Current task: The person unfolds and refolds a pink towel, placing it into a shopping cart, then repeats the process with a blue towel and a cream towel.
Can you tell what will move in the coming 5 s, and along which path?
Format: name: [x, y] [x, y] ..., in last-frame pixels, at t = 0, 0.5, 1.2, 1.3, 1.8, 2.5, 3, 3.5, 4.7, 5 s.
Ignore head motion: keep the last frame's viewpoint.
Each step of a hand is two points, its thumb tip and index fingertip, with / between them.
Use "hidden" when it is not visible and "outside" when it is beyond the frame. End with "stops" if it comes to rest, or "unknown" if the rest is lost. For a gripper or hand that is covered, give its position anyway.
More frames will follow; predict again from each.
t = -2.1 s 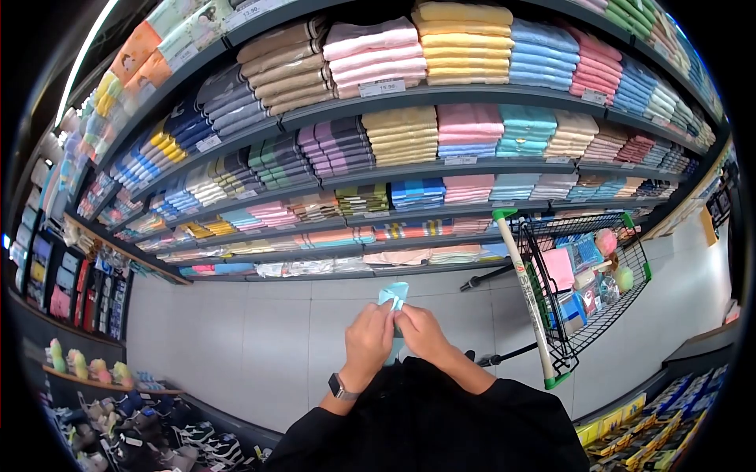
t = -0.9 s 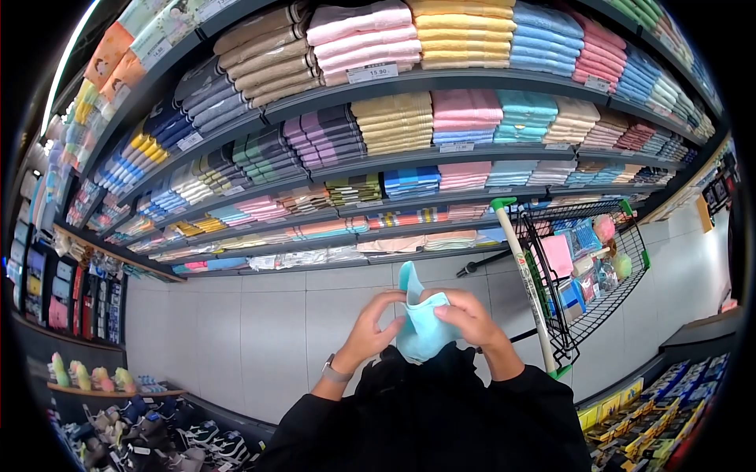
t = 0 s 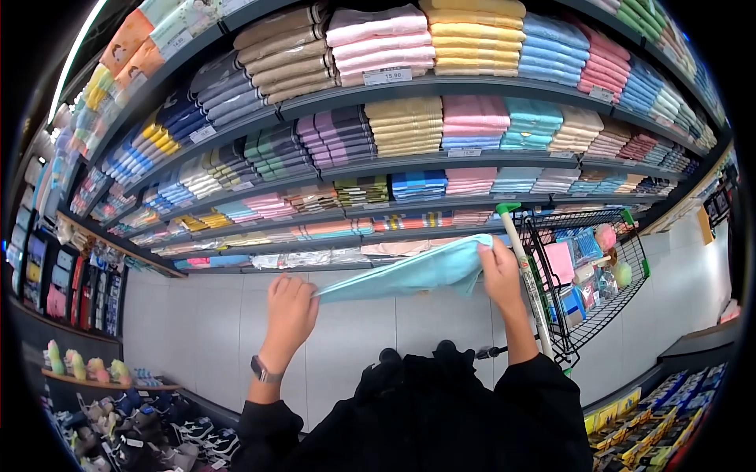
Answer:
light blue towel: [413, 274] [426, 297] [411, 271] [409, 273] [415, 292] [383, 350] [392, 309] [392, 321] [396, 285] [390, 293]
left hand: [316, 298]/[315, 289] [341, 326]/[341, 319] [316, 303]/[313, 300] [312, 306]/[307, 301] [297, 312]/[302, 297] [311, 291]/[315, 283] [385, 296]/[405, 284] [382, 297]/[403, 278] [358, 297]/[345, 297] [349, 297]/[339, 298]
right hand: [483, 247]/[479, 247] [491, 252]/[482, 251] [490, 236]/[483, 238] [495, 237]/[487, 237] [513, 251]/[505, 253] [445, 294]/[425, 287] [411, 309]/[405, 301] [408, 309]/[405, 302] [438, 266]/[433, 257] [432, 266]/[425, 241]

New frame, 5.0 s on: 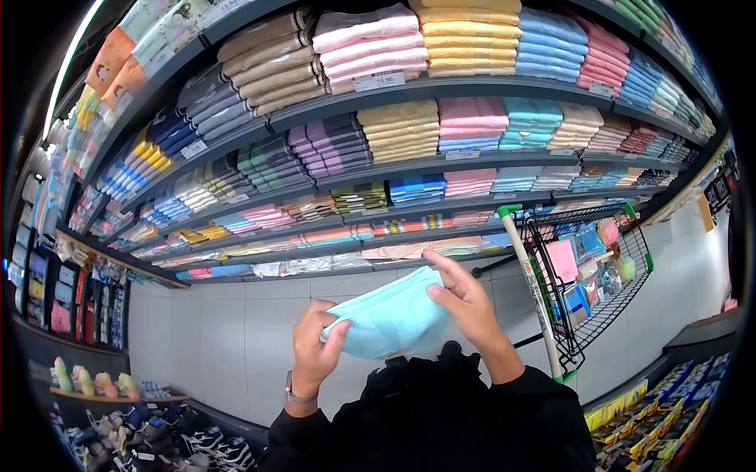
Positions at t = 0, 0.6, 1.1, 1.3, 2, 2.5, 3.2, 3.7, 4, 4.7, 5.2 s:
light blue towel: [390, 316] [391, 321] [397, 323] [399, 324] [394, 335] [398, 334] [395, 331] [408, 332] [385, 320] [386, 317] [393, 332]
left hand: [348, 322]/[338, 323] [345, 319]/[336, 315] [371, 329]/[364, 302] [392, 331]/[385, 299] [387, 325]/[379, 315] [391, 330]/[388, 314] [383, 329]/[382, 316] [391, 332]/[390, 317] [368, 320]/[365, 306] [367, 327]/[367, 312] [430, 371]/[439, 357]
right hand: [433, 287]/[425, 260] [440, 305]/[433, 288] [427, 315]/[421, 300] [412, 324]/[407, 308] [406, 347]/[407, 340] [406, 333]/[406, 328] [407, 326]/[406, 324] [408, 315]/[403, 311] [409, 317]/[407, 316] [446, 318]/[439, 320] [404, 338]/[390, 338]

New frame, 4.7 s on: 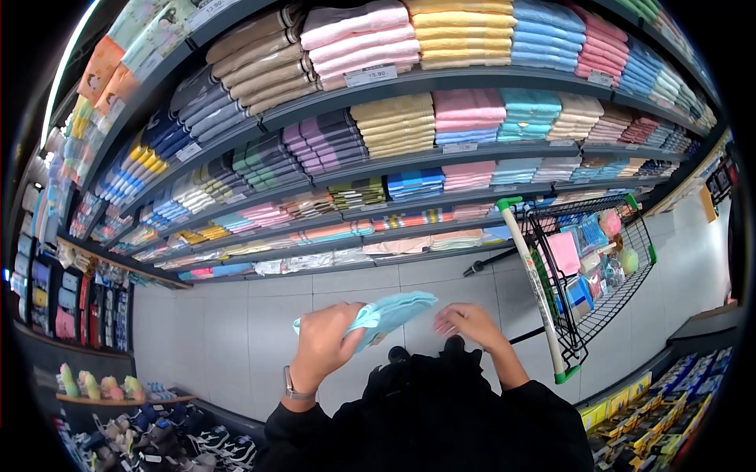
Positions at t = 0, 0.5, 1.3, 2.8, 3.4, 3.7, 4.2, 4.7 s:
light blue towel: [380, 317] [390, 332] [396, 333] [400, 350] [391, 320] [386, 325] [397, 332] [371, 327]
left hand: [362, 328]/[361, 313] [427, 371]/[436, 357] [438, 384]/[447, 365] [394, 347]/[393, 328] [335, 312]/[348, 324] [329, 308]/[328, 299] [401, 326]/[394, 316] [360, 302]/[352, 293]
right hand: [445, 316]/[438, 317] [401, 337]/[387, 337] [392, 324]/[378, 323] [410, 349]/[405, 339] [423, 319]/[412, 309] [418, 321]/[407, 314] [402, 334]/[397, 329] [398, 348]/[400, 344]

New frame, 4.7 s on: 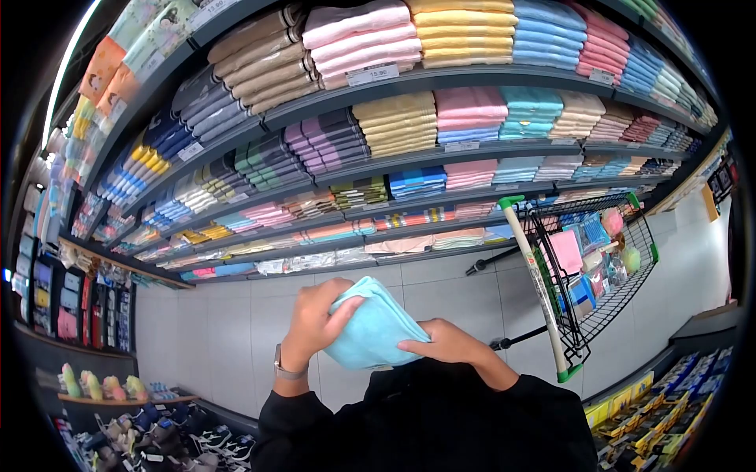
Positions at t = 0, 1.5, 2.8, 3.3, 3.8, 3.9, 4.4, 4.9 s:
light blue towel: [373, 326] [395, 331] [400, 313] [382, 298] [393, 302] [396, 304] [402, 314] [404, 316]
left hand: [363, 301]/[354, 291] [419, 366]/[416, 355] [348, 310]/[374, 306] [348, 311]/[351, 300] [362, 325]/[341, 294] [365, 325]/[349, 294] [365, 321]/[357, 306] [358, 324]/[350, 308]
right hand: [400, 346]/[403, 343] [422, 305]/[410, 310] [421, 305]/[412, 305] [425, 303]/[416, 294] [432, 290]/[427, 279] [433, 293]/[428, 282] [428, 302]/[425, 289] [427, 305]/[424, 296]

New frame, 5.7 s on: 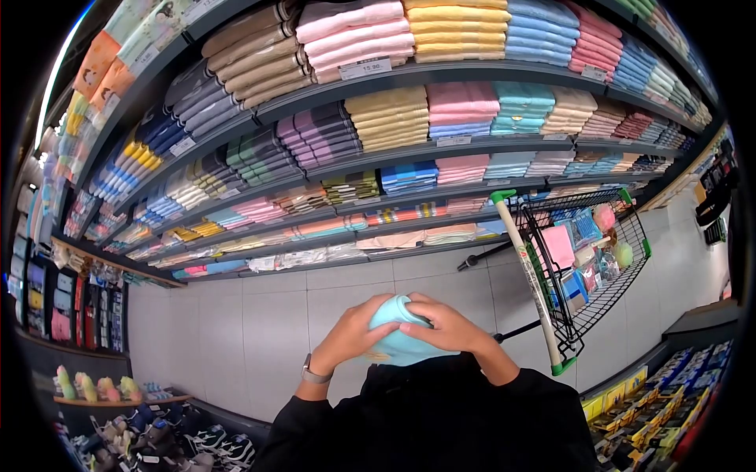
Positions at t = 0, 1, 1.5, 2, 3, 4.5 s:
light blue towel: [403, 332] [383, 320] [385, 330] [400, 341] [395, 350] [399, 342]
left hand: [397, 326]/[395, 299] [339, 301]/[341, 283] [342, 307]/[337, 284] [367, 325]/[359, 294] [407, 347]/[398, 328] [373, 313]/[360, 284]
right hand: [405, 329]/[403, 319] [423, 310]/[395, 303] [406, 352]/[392, 325] [401, 351]/[389, 327] [391, 352]/[379, 334] [408, 322]/[398, 325]

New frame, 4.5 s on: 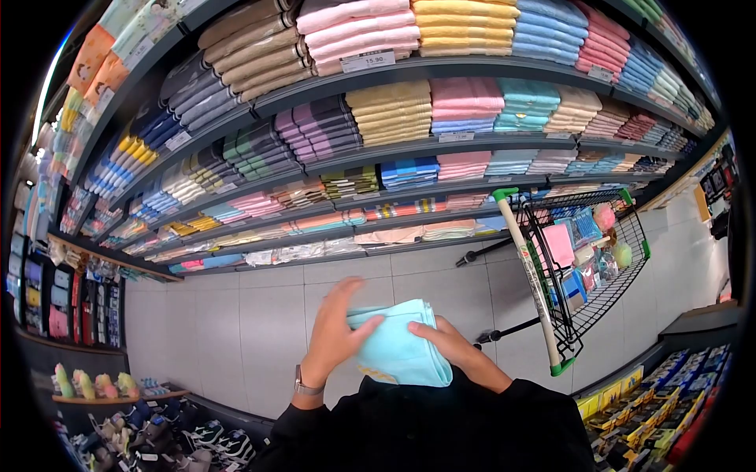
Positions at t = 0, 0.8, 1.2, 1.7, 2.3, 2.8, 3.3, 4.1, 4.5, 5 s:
light blue towel: [400, 343] [397, 326] [393, 330] [400, 323] [400, 323] [398, 359] [396, 332] [416, 318] [450, 313] [479, 287]
left hand: [375, 315]/[361, 285] [374, 309]/[353, 280] [353, 305]/[349, 291] [324, 301]/[353, 297] [358, 322]/[359, 313] [371, 346]/[376, 335] [338, 307]/[355, 296] [381, 320]/[373, 303] [419, 319]/[405, 305] [437, 288]/[432, 278]
right hand: [410, 324]/[399, 326] [413, 324]/[405, 310] [412, 324]/[406, 306] [430, 316]/[422, 297] [435, 318]/[426, 298] [414, 338]/[405, 323] [425, 316]/[419, 305] [443, 312]/[439, 297] [474, 317]/[465, 301] [511, 321]/[508, 304]

